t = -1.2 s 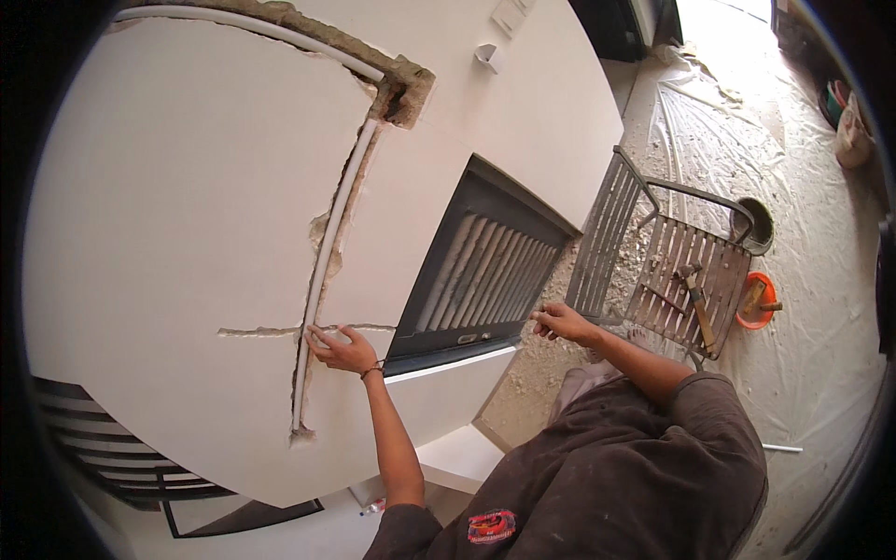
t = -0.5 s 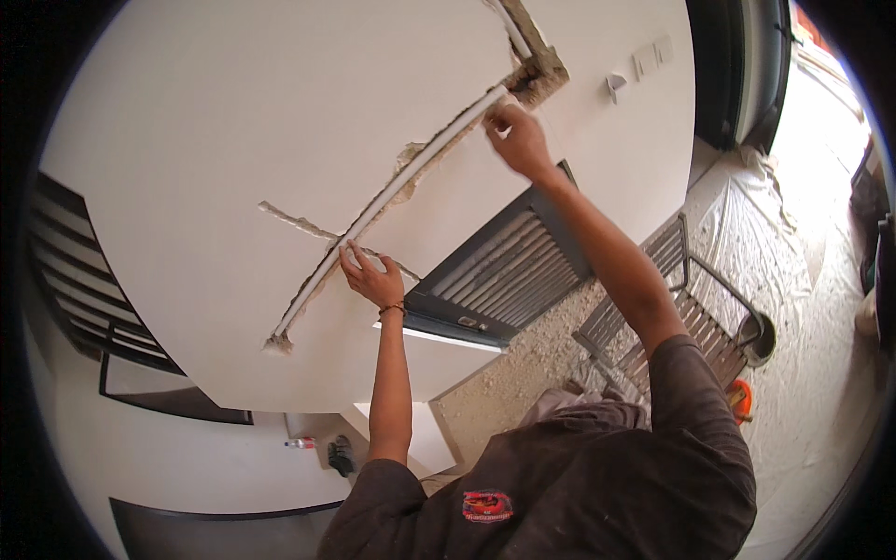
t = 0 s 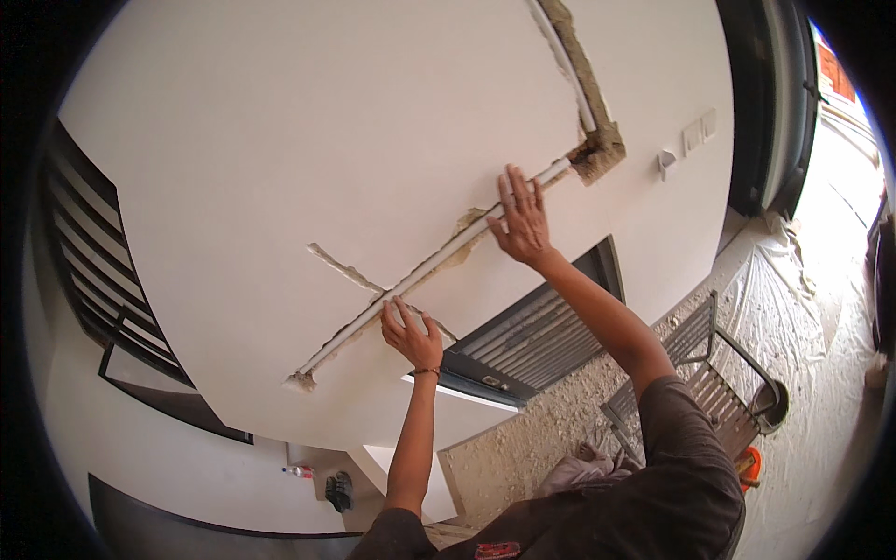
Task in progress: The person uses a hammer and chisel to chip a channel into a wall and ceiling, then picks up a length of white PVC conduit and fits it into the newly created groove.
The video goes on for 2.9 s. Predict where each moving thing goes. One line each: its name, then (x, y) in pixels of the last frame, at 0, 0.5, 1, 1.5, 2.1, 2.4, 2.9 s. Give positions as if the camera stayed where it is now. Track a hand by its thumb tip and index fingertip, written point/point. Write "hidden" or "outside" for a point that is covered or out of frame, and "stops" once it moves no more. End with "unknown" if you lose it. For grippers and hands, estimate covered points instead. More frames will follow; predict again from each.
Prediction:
white PVC conduit pipe: (434, 260) (422, 268) (415, 271) (430, 263) (437, 346) (382, 419) (563, 448)
left hand: (424, 314)/(396, 298) (344, 319)/(313, 319) (347, 318)/(314, 319) (349, 307)/(314, 312) (343, 370)/(358, 361) (332, 423)/(349, 415) (560, 457)/(557, 448)
right hand: (489, 219)/(502, 176) (489, 210)/(509, 166) (494, 208)/(514, 163) (572, 171)/(583, 160) (602, 290)/(601, 292) (626, 409)/(624, 410) (537, 469)/(534, 448)

